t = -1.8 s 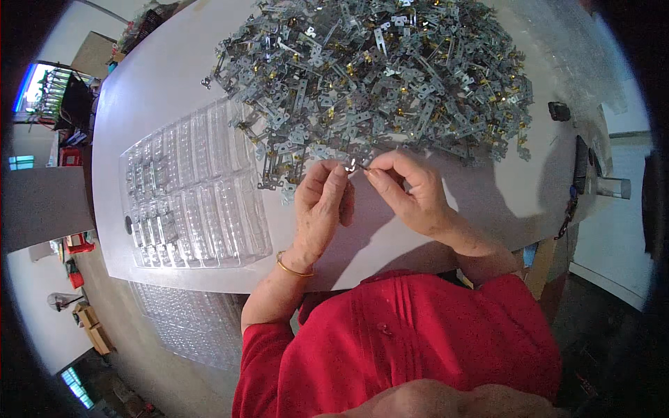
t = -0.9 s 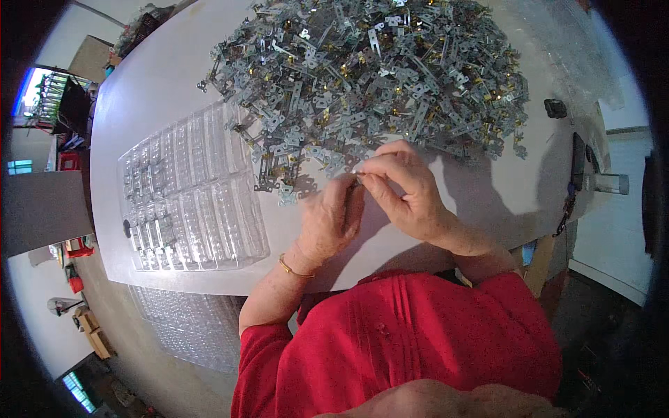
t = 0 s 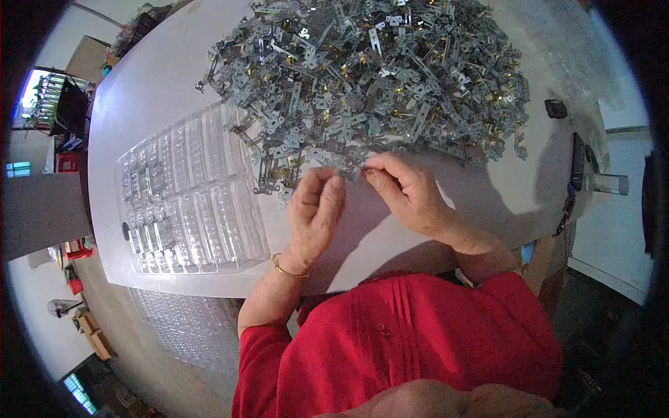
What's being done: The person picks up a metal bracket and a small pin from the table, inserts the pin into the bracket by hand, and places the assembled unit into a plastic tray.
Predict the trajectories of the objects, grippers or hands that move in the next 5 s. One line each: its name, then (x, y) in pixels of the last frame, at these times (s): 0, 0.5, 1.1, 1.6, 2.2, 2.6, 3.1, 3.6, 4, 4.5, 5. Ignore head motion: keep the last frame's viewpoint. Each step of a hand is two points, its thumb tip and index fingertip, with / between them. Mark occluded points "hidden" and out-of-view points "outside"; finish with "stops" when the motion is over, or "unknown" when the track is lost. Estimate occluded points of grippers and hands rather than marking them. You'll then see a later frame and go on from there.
metal bracket: (343, 175) (367, 186) (356, 181) (349, 203) (352, 175) (335, 177) (340, 172) (349, 174) (358, 185) (332, 183) (340, 175)
small thin metal pin: (363, 169) (373, 176) (369, 186) (373, 171) (378, 145) (362, 164) (359, 173) (360, 176) (361, 180) (359, 167) (363, 168)
left hand: (337, 181)/(342, 180) (357, 195)/(351, 188) (352, 187)/(353, 188) (333, 179)/(363, 175) (333, 192)/(349, 161) (315, 168)/(338, 179) (333, 172)/(343, 187) (350, 182)/(339, 183) (365, 196)/(355, 189) (320, 166)/(332, 186) (333, 178)/(337, 193)
right hand: (372, 174)/(372, 171) (378, 172)/(363, 174) (375, 187)/(376, 175) (383, 180)/(380, 170) (385, 157)/(376, 153) (372, 174)/(369, 171) (369, 184)/(369, 180) (370, 183)/(372, 173) (371, 181)/(371, 172) stops

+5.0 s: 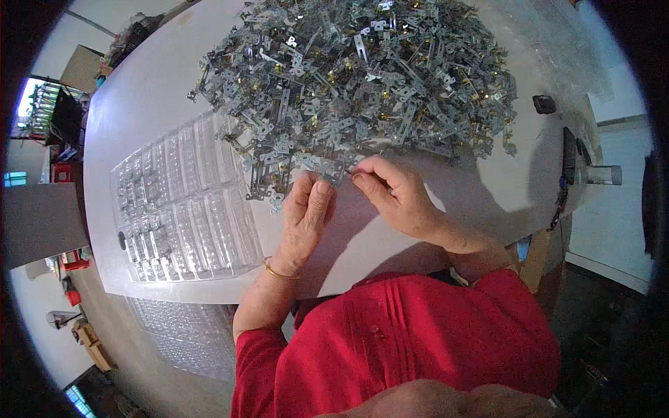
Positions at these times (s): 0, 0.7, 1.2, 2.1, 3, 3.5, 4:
metal bracket: (329, 179) (356, 197) (352, 189) (340, 175) (353, 180) (361, 154) (352, 164)
left hand: (321, 182)/(327, 197) (360, 206)/(346, 203) (354, 200)/(344, 184) (347, 193)/(334, 174) (365, 187)/(353, 180) (368, 165)/(357, 156) (367, 169)/(351, 159)
right hand: (358, 179)/(359, 175) (356, 184)/(351, 174) (361, 174)/(357, 170) (363, 184)/(360, 172) (375, 176)/(372, 173) (381, 148)/(380, 148) (375, 159)/(377, 158)

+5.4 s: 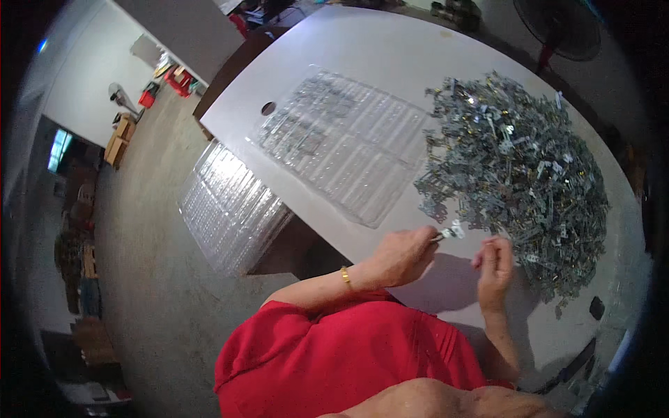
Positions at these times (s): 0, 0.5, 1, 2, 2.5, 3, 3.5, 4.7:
metal bracket: (446, 233) (400, 203) (301, 156) (310, 148) (326, 147) stops
small thin metal pin: hidden (390, 268) (377, 271) (373, 273) (397, 253) (426, 250) (480, 244) (468, 252)
left hand: (435, 250)/(433, 237) (392, 223)/(387, 210) (308, 160)/(300, 158) (315, 150)/(308, 148) (367, 184)/(367, 182) (409, 231)/(409, 226) (412, 221)/(413, 218) (423, 201)/(419, 191)
right hand: (490, 246)/(484, 248) (403, 279)/(394, 265) (385, 278)/(383, 268) (382, 281)/(382, 272) (406, 261)/(404, 259) (472, 232)/(462, 228) (494, 263)/(488, 272) (469, 266)/(462, 245)

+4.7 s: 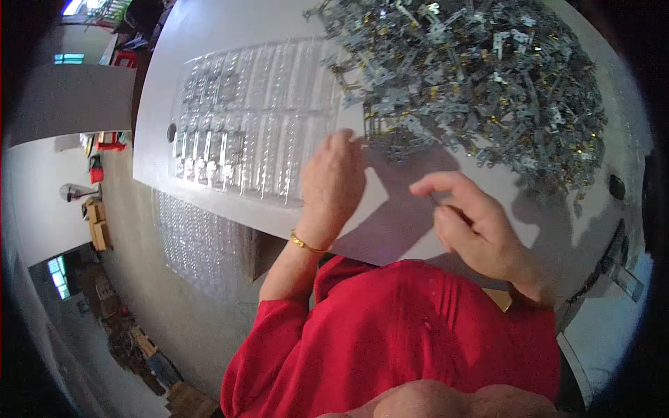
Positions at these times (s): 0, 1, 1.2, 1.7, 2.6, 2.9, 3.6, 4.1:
small thin metal pin: (434, 200) (450, 141) (459, 148) (458, 147) (447, 159) (449, 161) (441, 166) (456, 154)
metal bracket: hidden (392, 126) (429, 156) (449, 163) (427, 150) (424, 152) (428, 166) (424, 150)
left hand: (358, 145)/(349, 134) (347, 113)/(354, 105) (391, 139)/(404, 138) (437, 175)/(444, 145) (424, 151)/(430, 146) (423, 154)/(424, 144) (433, 177)/(431, 151) (419, 152)/(430, 150)
right hand: (441, 217)/(421, 193) (461, 162)/(452, 151) (477, 159)/(468, 146) (469, 156)/(462, 148) (456, 172)/(456, 161) (458, 175)/(458, 163) (452, 178)/(452, 164) (463, 169)/(460, 162)

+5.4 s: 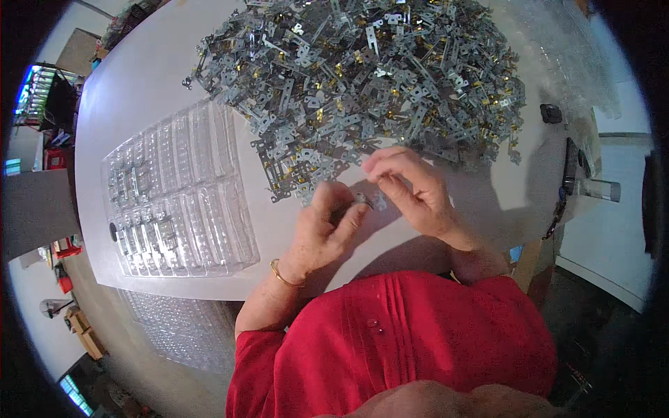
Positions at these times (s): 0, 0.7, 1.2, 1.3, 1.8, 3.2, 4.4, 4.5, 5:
small thin metal pin: hidden (371, 168) (357, 185) (354, 191) (362, 186) (359, 200) hidden hidden hidden
metal bracket: (366, 201) (354, 186) (331, 198) (336, 202) (331, 201) (358, 208) (359, 200) (363, 202) (364, 197)
left hand: (362, 212)/(347, 202) (332, 202)/(339, 171) (328, 191)/(343, 192) (334, 193)/(345, 197) (331, 187)/(338, 203) (360, 213)/(351, 206) stops
right hand: (378, 182)/(375, 172) (384, 172)/(376, 165) (370, 193)/(366, 188) (366, 201)/(363, 194) (371, 198)/(368, 187) (369, 199)/(363, 187) (372, 194)/(362, 186) (374, 193)/(362, 188) (375, 189)/(372, 181)

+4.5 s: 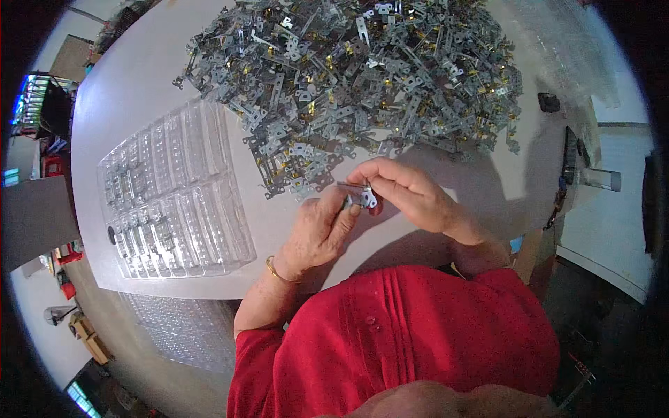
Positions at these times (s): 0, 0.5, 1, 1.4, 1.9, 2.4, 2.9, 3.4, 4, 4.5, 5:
small thin metal pin: hidden hidden hidden (358, 175) (354, 192) hidden hidden hidden hidden (336, 210) (334, 211)
metal bracket: (359, 195) (359, 190) (362, 196) (349, 180) (345, 184) (364, 186) (373, 170) (374, 177) (308, 186) (147, 180) (131, 171)
left hand: (357, 209)/(347, 205) (354, 206)/(345, 202) (363, 219)/(361, 185) (358, 210)/(341, 165) (359, 207)/(335, 166) (371, 211)/(357, 169) (365, 205)/(360, 168) (368, 203)/(360, 179) (298, 201)/(293, 188) (154, 200)/(152, 198) (142, 173)/(143, 179)
right hand: (369, 186)/(357, 181) (370, 181)/(367, 174) (378, 170)/(373, 167) (373, 180)/(370, 169) (368, 195)/(365, 190) (378, 191)/(381, 186) (396, 163)/(392, 159) (396, 154)/(387, 150) (377, 173)/(368, 170) (346, 214)/(341, 207) (345, 213)/(341, 206)

